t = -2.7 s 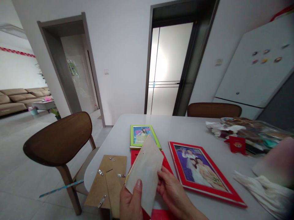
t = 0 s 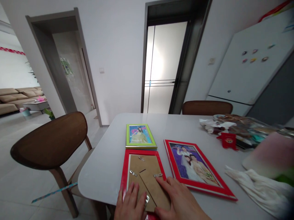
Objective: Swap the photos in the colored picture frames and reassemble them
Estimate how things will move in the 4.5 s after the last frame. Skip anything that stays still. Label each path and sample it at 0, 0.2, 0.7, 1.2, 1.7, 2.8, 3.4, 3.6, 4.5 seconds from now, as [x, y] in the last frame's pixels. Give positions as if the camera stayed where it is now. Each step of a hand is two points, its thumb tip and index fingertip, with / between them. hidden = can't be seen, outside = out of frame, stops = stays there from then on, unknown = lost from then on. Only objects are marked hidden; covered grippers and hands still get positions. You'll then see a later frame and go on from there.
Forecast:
red picture frame: [146, 180] [146, 180] [146, 180] [146, 180] [146, 180] [146, 180] [146, 180] [146, 180] [176, 172]
left hand: [140, 208]/[146, 193] [138, 208]/[143, 195] outside/[142, 202] outside/[141, 206] outside/[142, 208] outside/[143, 213] outside/[142, 211] outside/[142, 210] [181, 206]/[166, 186]
right hand: [161, 208]/[156, 178] [157, 202]/[152, 180] [158, 192]/[156, 180] [157, 179]/[156, 173] [160, 180]/[157, 177] [139, 177]/[133, 177] [141, 164]/[137, 163] [142, 155]/[143, 158] [169, 177]/[162, 179]

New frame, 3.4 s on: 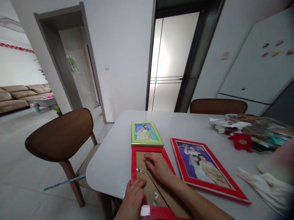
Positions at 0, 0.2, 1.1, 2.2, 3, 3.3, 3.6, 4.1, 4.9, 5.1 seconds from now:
red picture frame: [154, 178] [154, 178] [183, 170] [197, 152] [199, 154] stops
green picture frame: [146, 133] [146, 133] [146, 133] [146, 133] [151, 177] [154, 180] [153, 180] [153, 178] stops
left hand: outside/[148, 207] outside/[148, 205] [192, 205]/[175, 184] [161, 156]/[158, 141] [133, 165]/[129, 152] [136, 177]/[128, 160] [131, 177]/[128, 161] [133, 177]/[131, 161] [131, 176]/[131, 162] [131, 176]/[130, 162]
right hand: [147, 161]/[143, 160] [147, 152]/[148, 155] [178, 175]/[170, 177] [205, 148]/[202, 144] [163, 199]/[155, 175] [150, 208]/[138, 195] outside/[132, 194] [164, 167]/[159, 168] [137, 173]/[135, 176] [138, 165]/[137, 169]

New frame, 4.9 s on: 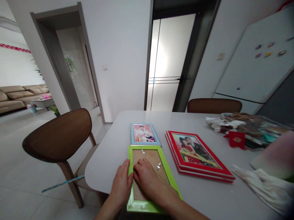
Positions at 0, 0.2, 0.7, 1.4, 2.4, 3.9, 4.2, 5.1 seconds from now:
photo of woman in yellow dress: hidden hidden hidden hidden [151, 173] [128, 162] [119, 168] [122, 161]
tan backing board with stand: [151, 174] [151, 174] [151, 174] [151, 173] [109, 175] [103, 173] stops
left hand: [130, 174]/[130, 161] [130, 175]/[129, 161] [131, 175]/[130, 160] [131, 175]/[130, 161] [99, 169]/[101, 164] [119, 171]/[114, 155] [107, 180]/[104, 167] [120, 181]/[127, 163]
right hand: [136, 171]/[134, 174] [137, 163]/[136, 168] [144, 154]/[141, 153] [151, 189]/[147, 183] [164, 176]/[162, 168] [169, 172]/[169, 155] [172, 177]/[169, 164] [130, 162]/[126, 157]

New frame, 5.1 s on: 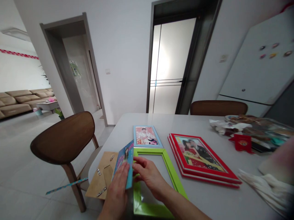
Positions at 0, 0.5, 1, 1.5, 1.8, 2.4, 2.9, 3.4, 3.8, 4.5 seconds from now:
photo of woman in yellow dress: [124, 164] [159, 175] [156, 176] [153, 177] [157, 178] hidden hidden hidden hidden hidden
tan backing board with stand: [104, 175] [104, 175] [104, 175] [110, 174] [110, 172] [155, 177] stops
left hand: [123, 184]/[129, 166] [138, 178]/[132, 163] [143, 199]/[147, 182] [101, 201]/[111, 177] [100, 190]/[103, 177] [150, 199]/[152, 185] outside/[151, 195] outside/[151, 200] outside/[149, 207] outside/[148, 207]
right hand: [133, 165]/[129, 160] [167, 164]/[162, 158] [163, 164]/[158, 158] [149, 177]/[146, 168] [113, 200]/[113, 181] [177, 205]/[169, 188] [173, 187]/[166, 179] [172, 176]/[166, 176] [148, 177]/[143, 177] [147, 161]/[145, 160]

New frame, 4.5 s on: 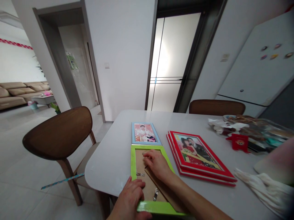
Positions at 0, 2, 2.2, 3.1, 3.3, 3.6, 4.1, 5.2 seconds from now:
green picture frame: [153, 176] [195, 152] [204, 144] [198, 152] stops
photo of woman in yellow dress: hidden [195, 149] [204, 143] [198, 151] stops
light blue picture frame: [145, 133] [145, 133] [145, 133] [147, 142] [148, 170] [146, 164] [141, 166] [143, 171]
pink photo of man in white: [145, 133] [145, 133] [145, 133] [146, 141] [146, 167] [143, 159] hidden hidden
left hand: outside/[146, 205] [201, 181]/[172, 150] [191, 159]/[184, 143] [150, 167]/[149, 154] [149, 200]/[151, 186] [151, 189]/[150, 181] [128, 188]/[118, 172] [131, 204]/[133, 195]
right hand: [145, 158]/[143, 157] [204, 156]/[188, 149] [216, 143]/[211, 138] [166, 167]/[162, 155] [164, 175]/[162, 161] [170, 167]/[165, 156] [151, 185]/[146, 169] [142, 181]/[136, 180]

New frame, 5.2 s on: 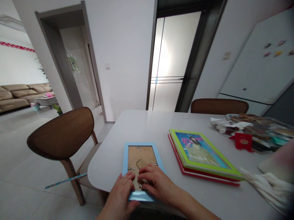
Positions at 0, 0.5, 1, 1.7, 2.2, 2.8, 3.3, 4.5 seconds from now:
light blue picture frame: [143, 169] [143, 169] [143, 169] [143, 169] [143, 169] [143, 169] [154, 172] [152, 176]
small brown backing board with stand: [143, 167] [143, 167] [143, 167] [143, 167] [148, 168] [113, 170] [107, 169] [107, 169]
left hand: [134, 203]/[136, 194] [135, 204]/[136, 194] [135, 203]/[137, 194] [135, 206]/[137, 193] [140, 203]/[141, 186] [105, 168]/[105, 162] [139, 184]/[134, 163] [109, 190]/[107, 174]
right hand: [145, 180]/[139, 179] [155, 161]/[151, 162] [130, 166]/[130, 168] [140, 150]/[138, 147] [153, 175]/[149, 164] [164, 169]/[161, 159] [169, 165]/[166, 152] [167, 173]/[164, 163]

